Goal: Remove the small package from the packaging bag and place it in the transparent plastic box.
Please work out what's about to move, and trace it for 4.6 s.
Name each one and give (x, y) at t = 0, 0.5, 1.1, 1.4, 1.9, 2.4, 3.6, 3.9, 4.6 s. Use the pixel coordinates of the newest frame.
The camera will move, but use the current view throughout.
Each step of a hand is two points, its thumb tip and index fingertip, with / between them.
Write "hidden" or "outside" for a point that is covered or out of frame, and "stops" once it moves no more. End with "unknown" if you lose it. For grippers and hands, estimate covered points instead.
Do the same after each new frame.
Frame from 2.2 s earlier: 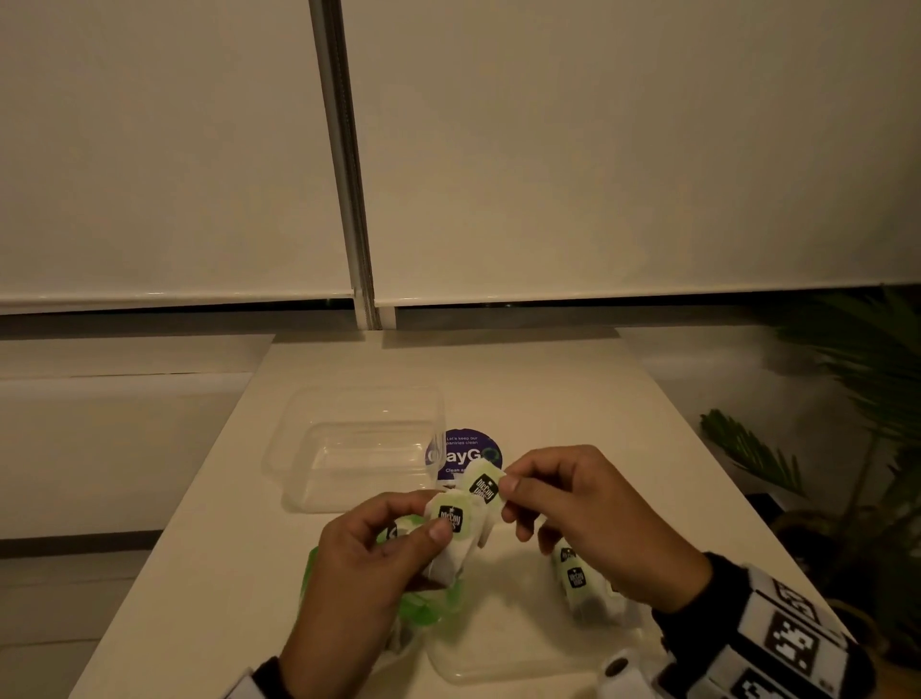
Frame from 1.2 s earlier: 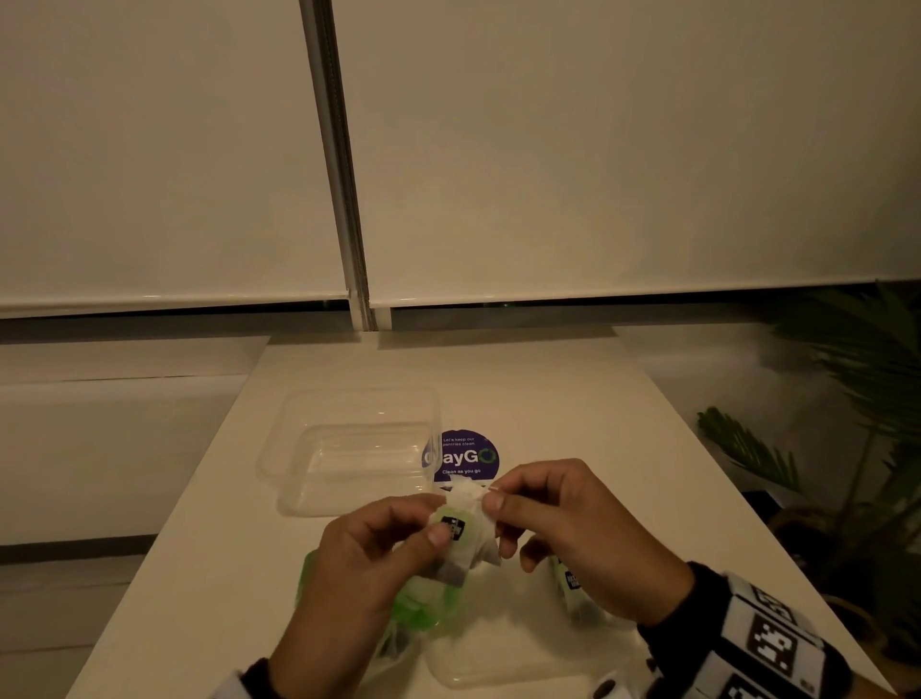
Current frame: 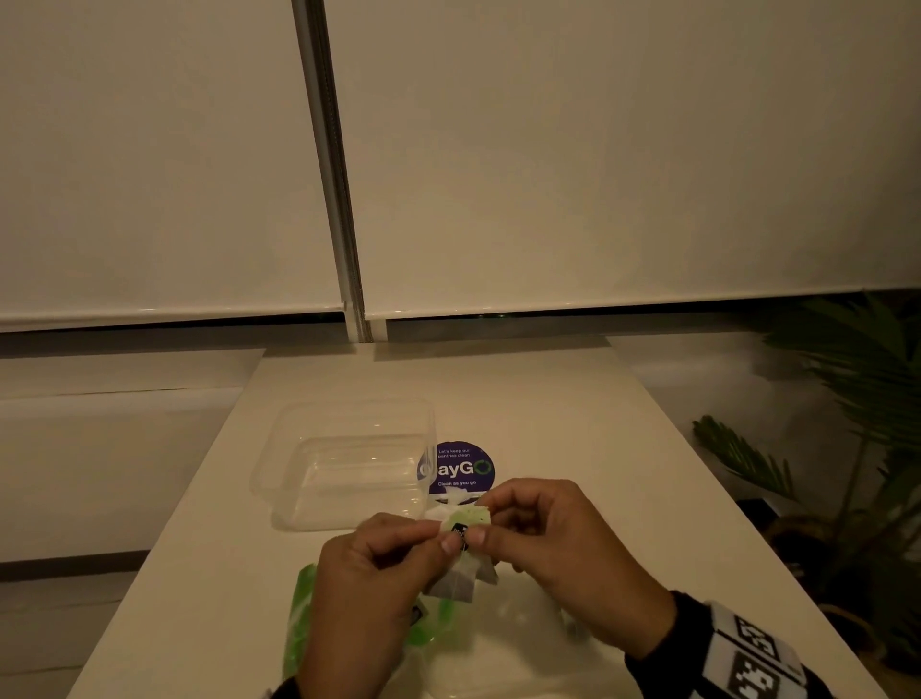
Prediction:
tea bag with green tag: (481, 548) (507, 523) (513, 545) (520, 528) (517, 531) (519, 531) hidden hidden hidden
tea bag with green tag: (458, 558) (504, 526) (510, 546) (519, 531) (516, 534) (517, 534) hidden hidden hidden
tea bag with green tag: (436, 522) (402, 557) (414, 551) (419, 558) (417, 568) (422, 571) (432, 572) (432, 572) (435, 552)
left hand: (458, 549)/(452, 537) (411, 548)/(410, 534) (415, 553)/(422, 545) (417, 560)/(424, 552) (416, 566)/(422, 559) (417, 575)/(426, 571) (429, 578)/(437, 577) (443, 578)/(435, 572) (434, 564)/(426, 543)
right hand: (467, 532)/(466, 516) (515, 506)/(518, 502) (519, 531)/(519, 519) (533, 518)/(520, 494) (523, 524)/(518, 512) (518, 521)/(503, 490) (512, 570)/(498, 563) (513, 564)/(504, 561) (439, 548)/(428, 539)

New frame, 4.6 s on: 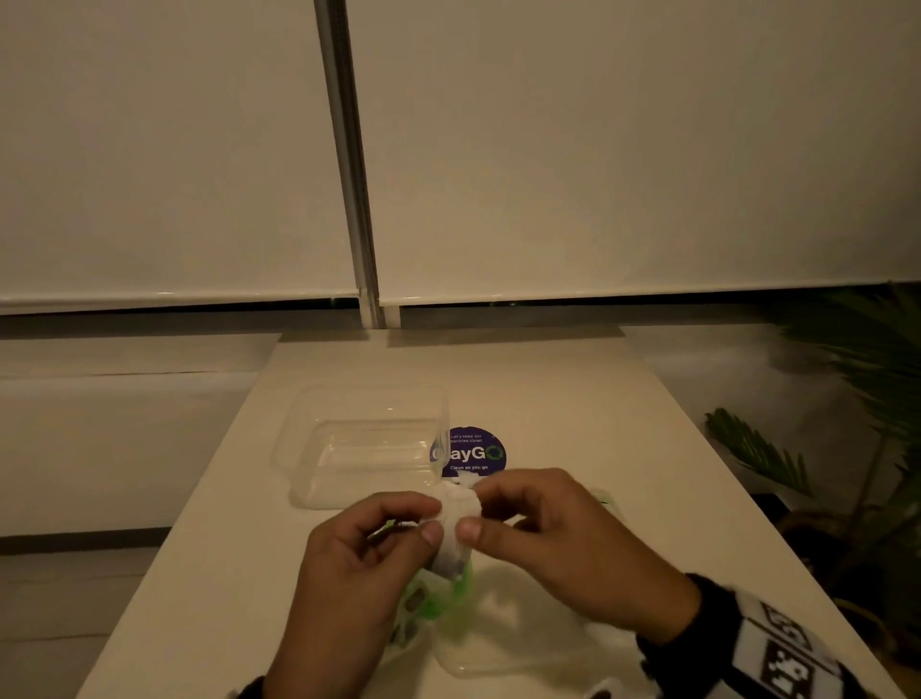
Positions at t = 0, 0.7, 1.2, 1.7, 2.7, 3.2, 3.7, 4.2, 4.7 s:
tea bag with green tag: (452, 527) (487, 485) (503, 481) (507, 510) (499, 571) (485, 564) (520, 518) (535, 549) (538, 531)
left hand: (450, 539)/(443, 519) (474, 629)/(477, 592) unknown
right hand: (456, 523)/(445, 515) (484, 463)/(475, 482) (494, 454)/(477, 471) (498, 481)/(485, 486) (467, 538)/(451, 537) (497, 558)/(461, 530) (522, 499)/(517, 498) (539, 533)/(528, 529) (550, 502)/(534, 505)

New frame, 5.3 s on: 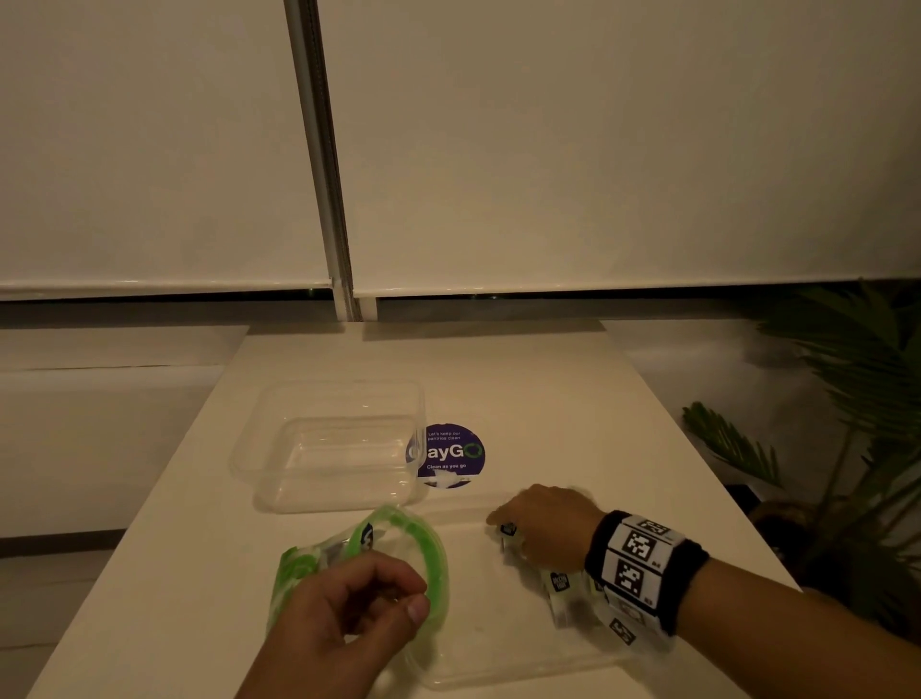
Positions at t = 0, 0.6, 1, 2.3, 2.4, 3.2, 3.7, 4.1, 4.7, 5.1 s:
green and clear zip bag: (353, 562) (353, 562) (353, 562) (353, 562) (353, 562) (306, 634) (304, 638) (304, 633) (312, 631) (348, 623)
tea bag with green tag: hidden hidden hidden hidden hidden hidden hidden hidden (393, 562) (428, 515)
left hand: (431, 631)/(427, 601) (431, 631)/(427, 613) (432, 631)/(430, 606) (322, 568)/(324, 573) (299, 566)/(301, 563) (310, 624)/(303, 586) (318, 644)/(312, 597) (315, 647)/(312, 602) (301, 650)/(291, 611) (385, 574)/(381, 525)
right hand: (514, 544)/(490, 517) (527, 566)/(503, 564) (526, 563)/(501, 565) (505, 560)/(481, 547) (456, 557)/(437, 541) (403, 573)/(406, 593) (360, 562)/(369, 581) (352, 567)/(363, 586) (396, 542)/(413, 552) (445, 503)/(442, 526)

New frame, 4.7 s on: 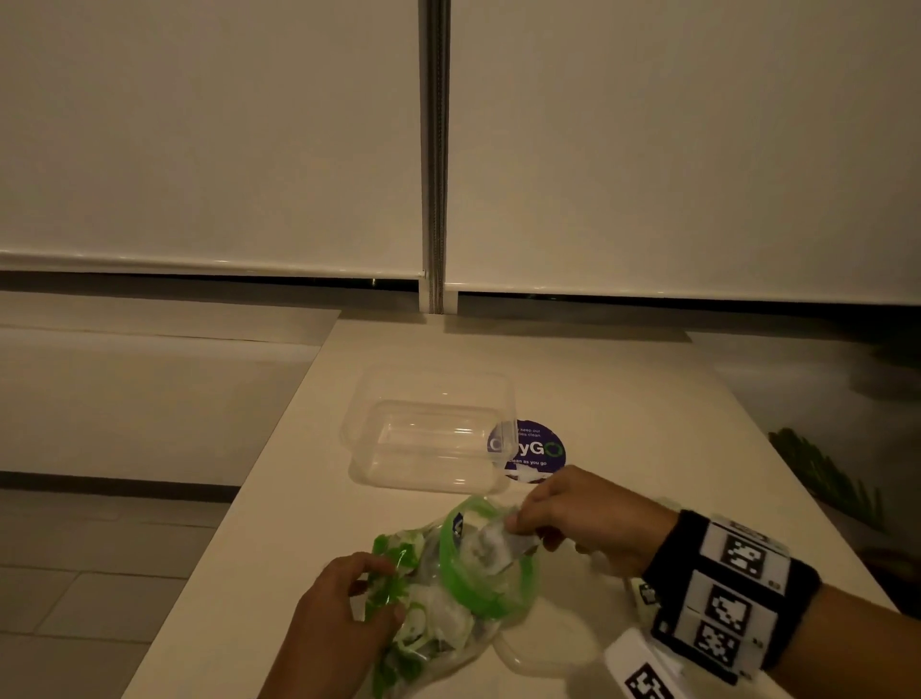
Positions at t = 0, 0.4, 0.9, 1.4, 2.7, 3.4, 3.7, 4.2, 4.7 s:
green and clear zip bag: (446, 591) (567, 575) (567, 575) (567, 575) (471, 596) (454, 610) (474, 607) (486, 645) (486, 645)
tea bag with green tag: (504, 542) (551, 500) (577, 531) (613, 535) (611, 542) stops
tea bag with green tag: hidden hidden hidden hidden hidden (500, 563) (548, 545) (594, 556) (626, 610)
left hand: (404, 611)/(398, 574) (507, 551)/(507, 504) (562, 524)/(588, 521) (619, 546)/(603, 483) (432, 567)/(434, 547) (415, 560)/(427, 565) (436, 543)/(443, 536) (571, 556)/(588, 556) (610, 600)/(617, 603)
right hand: (503, 524)/(521, 536) (565, 492)/(563, 514) (615, 470)/(597, 479) (612, 525)/(614, 527) (491, 591)/(476, 573) (498, 558)/(503, 547) (560, 535)/(559, 530) (627, 564)/(618, 535) (638, 621)/(629, 636)

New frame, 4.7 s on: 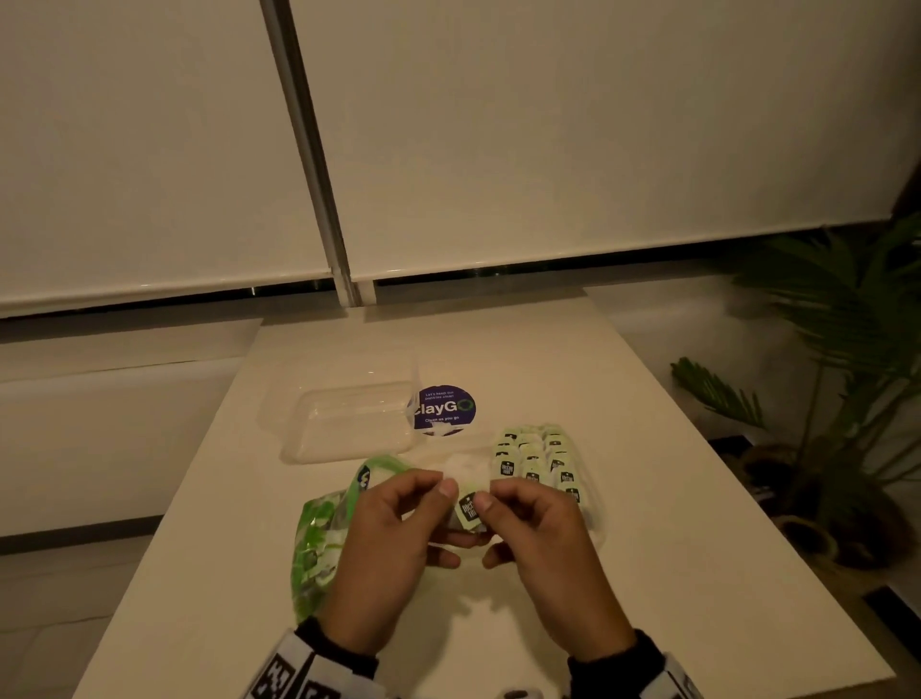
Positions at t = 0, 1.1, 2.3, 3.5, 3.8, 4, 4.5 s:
tea bag with green tag: (466, 490) (444, 493) (497, 466) (492, 526) (490, 528) (486, 534) (493, 527)
left hand: (453, 485)/(461, 488) (436, 492)/(448, 491) (474, 554)/(495, 552) (460, 495)/(471, 462) (438, 502)/(456, 492) (437, 506)/(458, 500) (448, 506)/(473, 491)
right hand: (477, 496)/(469, 507) (509, 483)/(522, 483) (499, 438)/(488, 444) (469, 512)/(457, 519) (473, 510)/(454, 513) (474, 512)/(459, 509) (477, 499)/(464, 505)

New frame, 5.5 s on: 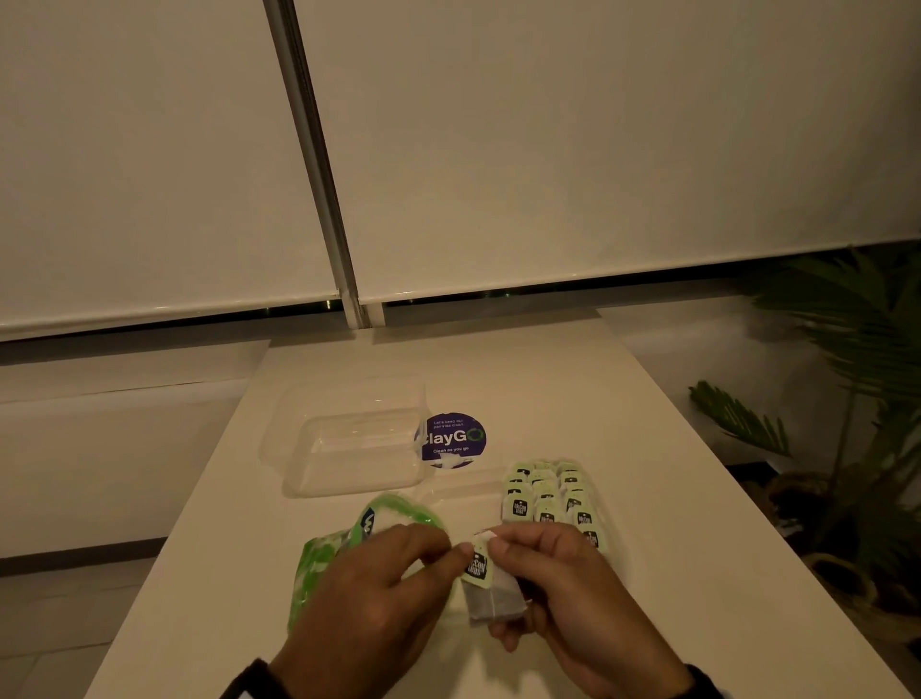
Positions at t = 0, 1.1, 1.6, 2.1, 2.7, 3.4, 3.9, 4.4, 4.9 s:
green and clear zip bag: (334, 559) (334, 559) (334, 559) (319, 584) (317, 578) (333, 574) (370, 560) stops
tea bag with green tag: (492, 581) (515, 528) (513, 518) (509, 518) (504, 519) hidden hidden hidden hidden
tea bag with green tag: hidden hidden hidden hidden hidden (415, 506) (408, 491) (438, 492) (425, 481)
tea bag with green tag: hidden hidden hidden hidden hidden (438, 485) (470, 485) (507, 488) (522, 492)
left hand: (454, 574)/(474, 545) (452, 549)/(455, 540) (371, 531)/(376, 522) (324, 570)/(328, 549) (329, 575)/(331, 550) (319, 548)/(312, 523) (412, 508)/(409, 496) (421, 510)/(428, 478) (430, 522)/(421, 470)
right hand: (481, 544)/(461, 561) (515, 517)/(512, 511) (515, 494)/(509, 492) (384, 554)/(373, 534) (392, 547)/(393, 557) (418, 486)/(428, 501) (443, 455)/(426, 479) (472, 458)/(452, 472) (492, 469)/(479, 474)

